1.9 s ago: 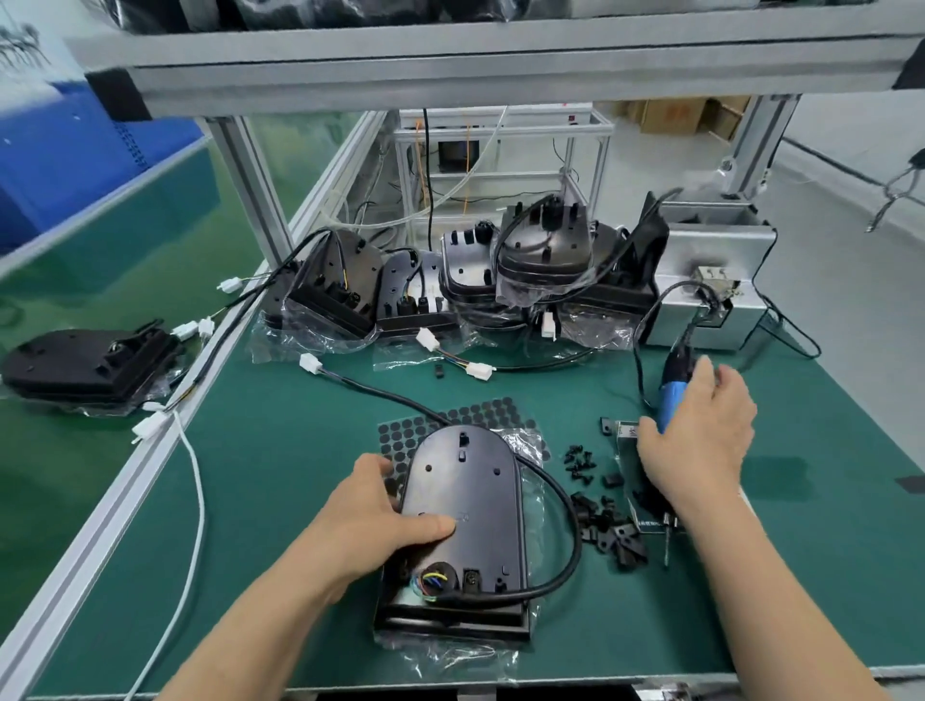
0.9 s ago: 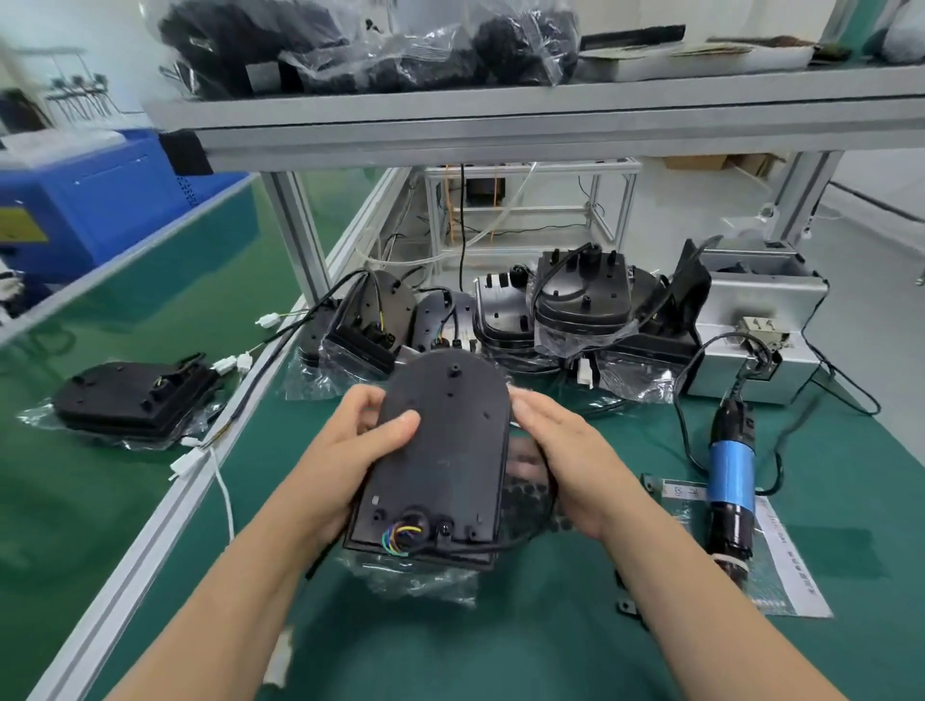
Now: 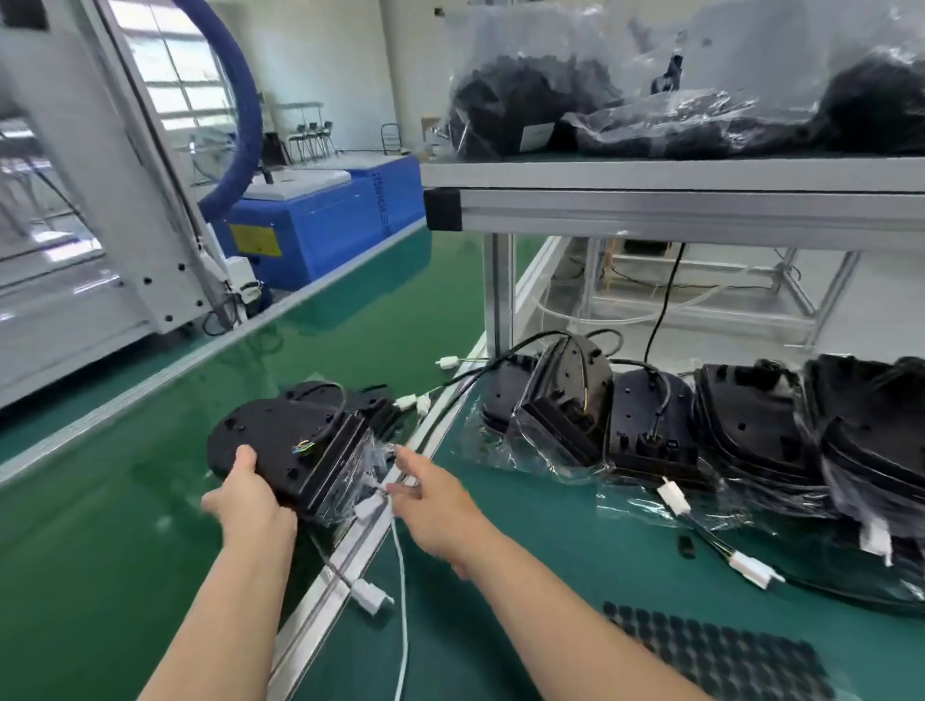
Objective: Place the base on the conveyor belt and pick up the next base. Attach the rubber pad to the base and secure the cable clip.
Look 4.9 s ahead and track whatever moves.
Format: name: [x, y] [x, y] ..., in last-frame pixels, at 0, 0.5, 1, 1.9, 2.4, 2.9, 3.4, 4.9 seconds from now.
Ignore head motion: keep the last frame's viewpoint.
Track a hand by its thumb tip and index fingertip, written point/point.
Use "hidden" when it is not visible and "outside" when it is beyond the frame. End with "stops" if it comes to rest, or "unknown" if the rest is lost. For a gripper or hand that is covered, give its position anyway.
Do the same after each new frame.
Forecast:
black plastic base with cable: [289, 451] [262, 483] [321, 520] stops
black plastic base with cable: [874, 412] [874, 412] [874, 412] outside [904, 609] outside outside outside
left hand: [253, 438]/[239, 461] [208, 487]/[209, 492] [683, 381]/[707, 373] [910, 422]/[837, 396] [810, 578]/[758, 497] [787, 569]/[831, 615] outside [605, 573]/[651, 576]
right hand: [400, 492]/[394, 442] [446, 488]/[437, 447] [704, 424]/[679, 371] outside outside outside/[900, 634] outside [757, 538]/[712, 526]

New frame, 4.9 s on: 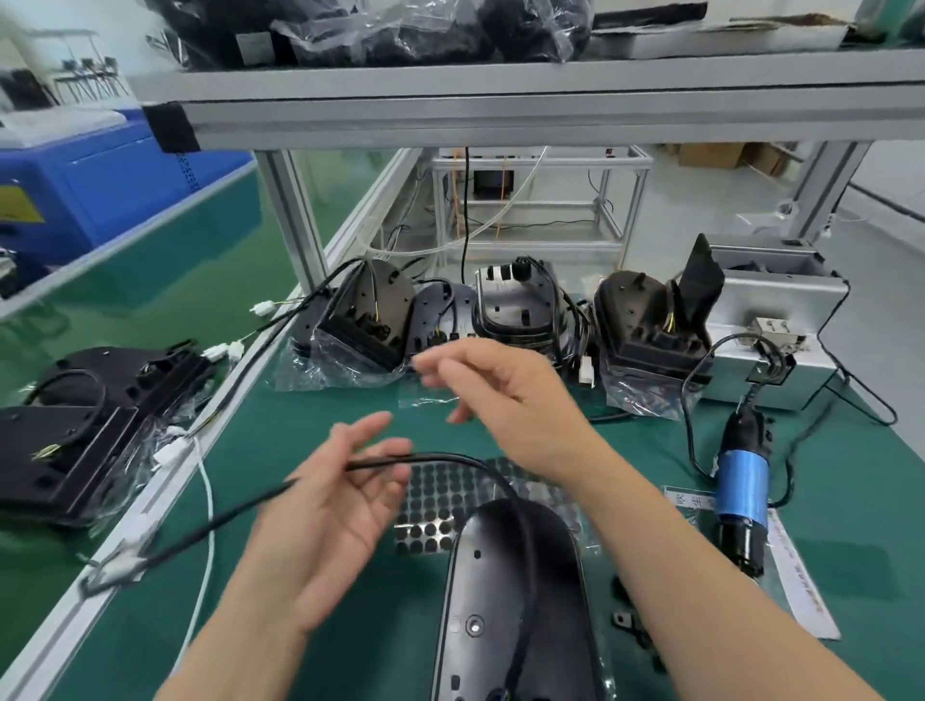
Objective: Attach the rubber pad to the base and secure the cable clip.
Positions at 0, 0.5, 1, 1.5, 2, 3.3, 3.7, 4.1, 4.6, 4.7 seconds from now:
sheet of black rubber pads: [455, 503] [455, 503] [455, 503] [455, 503] [444, 504] [487, 483] stops
left hand: [350, 425]/[397, 423] [332, 478]/[273, 501] [519, 476]/[511, 428] [251, 409]/[262, 397] [293, 436]/[316, 416] [518, 429]/[524, 432] [520, 427]/[525, 430] [522, 429]/[529, 430] [521, 421]/[516, 429] [523, 419]/[523, 426]
right hand: [447, 365]/[418, 366] [498, 448]/[480, 449] [559, 438]/[548, 428] [518, 479]/[529, 445] [532, 481]/[520, 443] [527, 433]/[523, 413] [532, 425]/[531, 409] [529, 424]/[530, 423] [533, 423]/[531, 421] [534, 424]/[532, 414]

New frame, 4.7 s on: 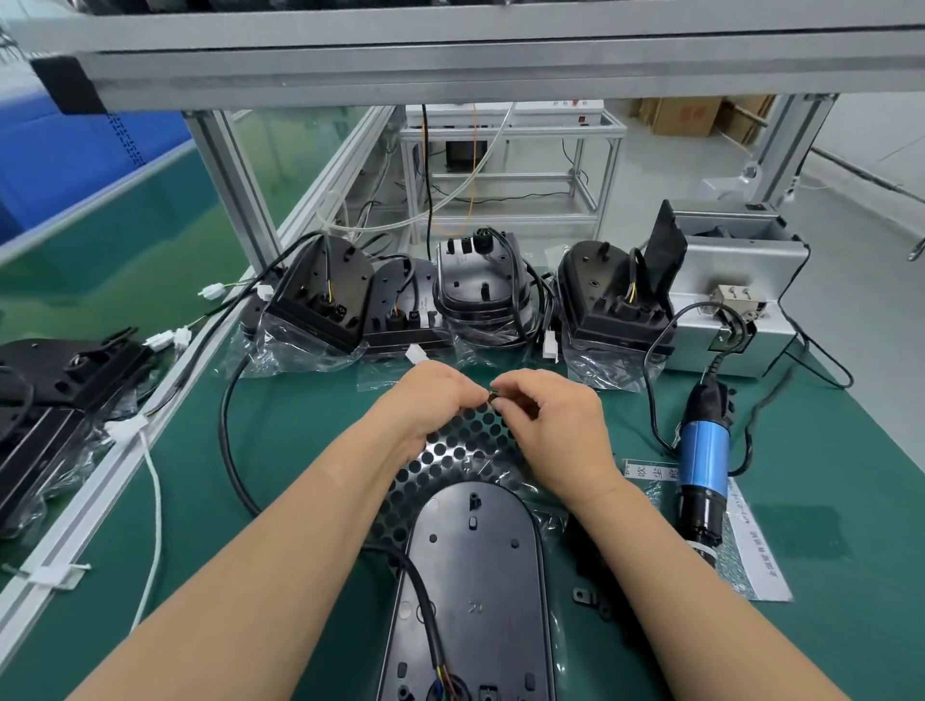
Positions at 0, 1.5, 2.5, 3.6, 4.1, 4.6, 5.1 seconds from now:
sheet of black rubber pads: [448, 463] [428, 479] stops
round black rubber pad: [493, 396] [441, 593] [426, 610] stops
left hand: [486, 398]/[485, 405] [413, 611]/[395, 586] [410, 620]/[403, 592] [423, 618]/[400, 594] [415, 609]/[400, 595] [405, 611]/[401, 596] [398, 595]/[408, 601]
right hand: [495, 402]/[493, 392] [443, 582]/[452, 598] [420, 589]/[428, 607] [424, 584]/[433, 601] [408, 590]/[437, 585] [410, 589]/[436, 581] [444, 573]/[440, 582]

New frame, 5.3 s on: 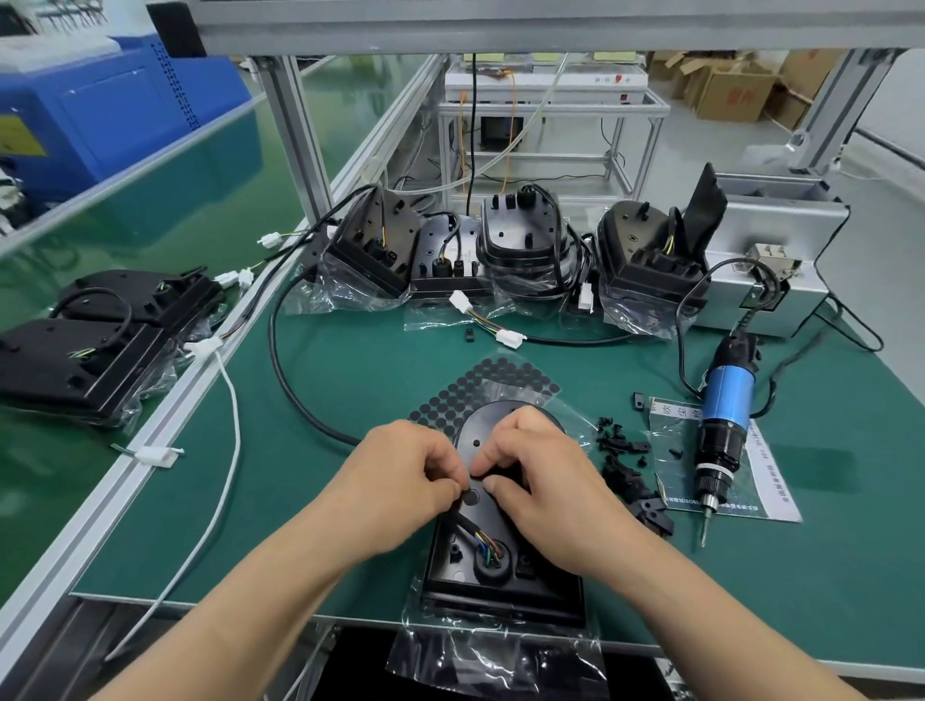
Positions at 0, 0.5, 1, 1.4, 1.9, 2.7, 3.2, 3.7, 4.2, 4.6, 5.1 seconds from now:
left hand: [451, 483]/[467, 486] [448, 507]/[453, 495] [460, 534]/[457, 493] [455, 536]/[447, 496] [454, 537]/[442, 499] [453, 536]/[438, 499] [454, 538]/[441, 497] [453, 537]/[435, 501] stops
right hand: [486, 476]/[469, 474] [466, 493]/[457, 491] [465, 490]/[460, 493] [470, 474]/[475, 480] [465, 485]/[458, 489] [463, 491]/[469, 491] [454, 494]/[455, 487] [477, 488]/[489, 488] [466, 492]/[464, 489] [462, 488]/[462, 501] [468, 491]/[475, 491]

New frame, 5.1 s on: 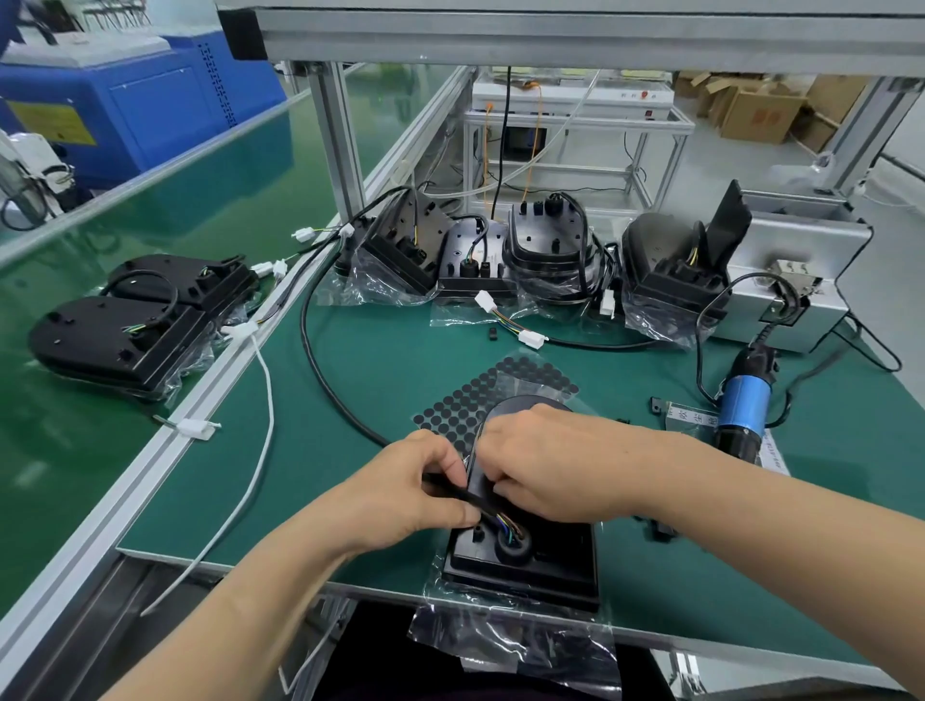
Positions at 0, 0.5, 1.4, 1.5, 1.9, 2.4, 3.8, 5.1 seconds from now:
left hand: [475, 518]/[459, 486] [476, 518]/[460, 484] [469, 511]/[458, 486] [471, 510]/[459, 485] [472, 510]/[460, 485] [492, 441]/[494, 457] [479, 451]/[490, 457] [448, 486]/[489, 472]
right hand: [492, 475]/[500, 476] [483, 481]/[472, 474] [491, 492]/[503, 476] [486, 481]/[498, 474] [488, 462]/[502, 463] [492, 431]/[504, 434] [510, 457]/[512, 465] [506, 466]/[506, 474]

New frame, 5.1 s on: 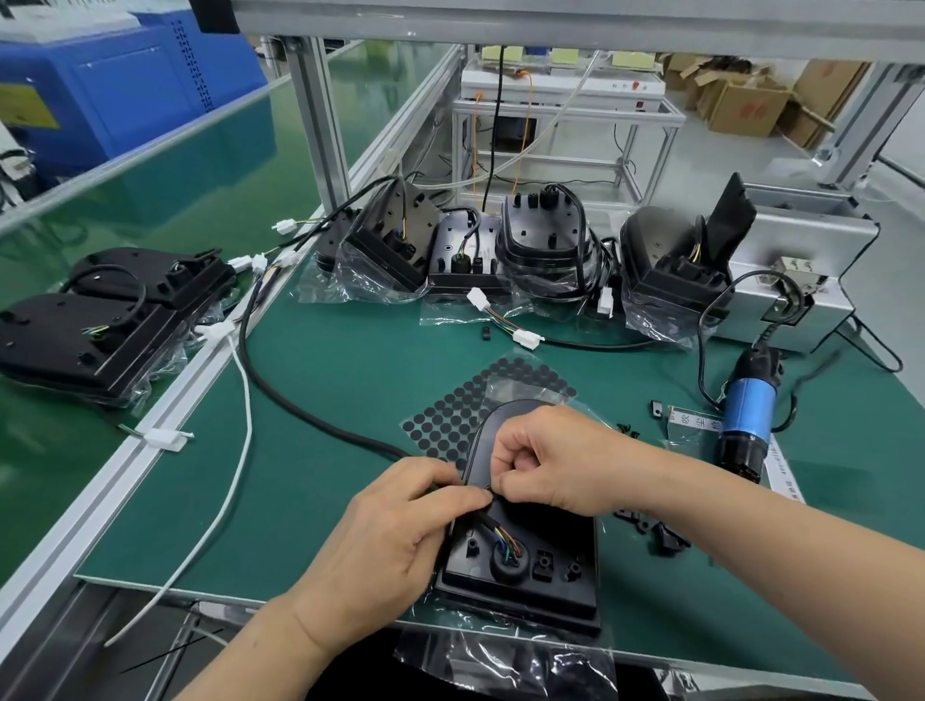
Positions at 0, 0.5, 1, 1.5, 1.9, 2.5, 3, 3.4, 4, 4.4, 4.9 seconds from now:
black plastic base with cable: [523, 520] [524, 519] [527, 519] [535, 511] [531, 514] [542, 491] [529, 479] [542, 479] [541, 480] [543, 482] [533, 485]
small black cable clip: [658, 409] [658, 409] [658, 409] [658, 409] [658, 409] [658, 409] hidden hidden hidden [559, 479] [547, 474]
left hand: [441, 502]/[484, 487] [437, 508]/[473, 488] [439, 509]/[468, 489] [459, 425]/[512, 410] [533, 396]/[547, 351] [548, 495]/[577, 440] [507, 455]/[535, 432] [543, 437]/[534, 426] [534, 514]/[579, 474] [537, 496]/[573, 471] [535, 491]/[542, 471]
right hand: [503, 479]/[503, 488] [489, 488]/[508, 474] [480, 475]/[505, 464] [542, 365]/[539, 385] [554, 457]/[547, 428] [706, 428]/[684, 423] [662, 385]/[644, 381] [660, 397]/[647, 398] [641, 374]/[639, 375] [549, 476]/[542, 469] [553, 466]/[542, 462]

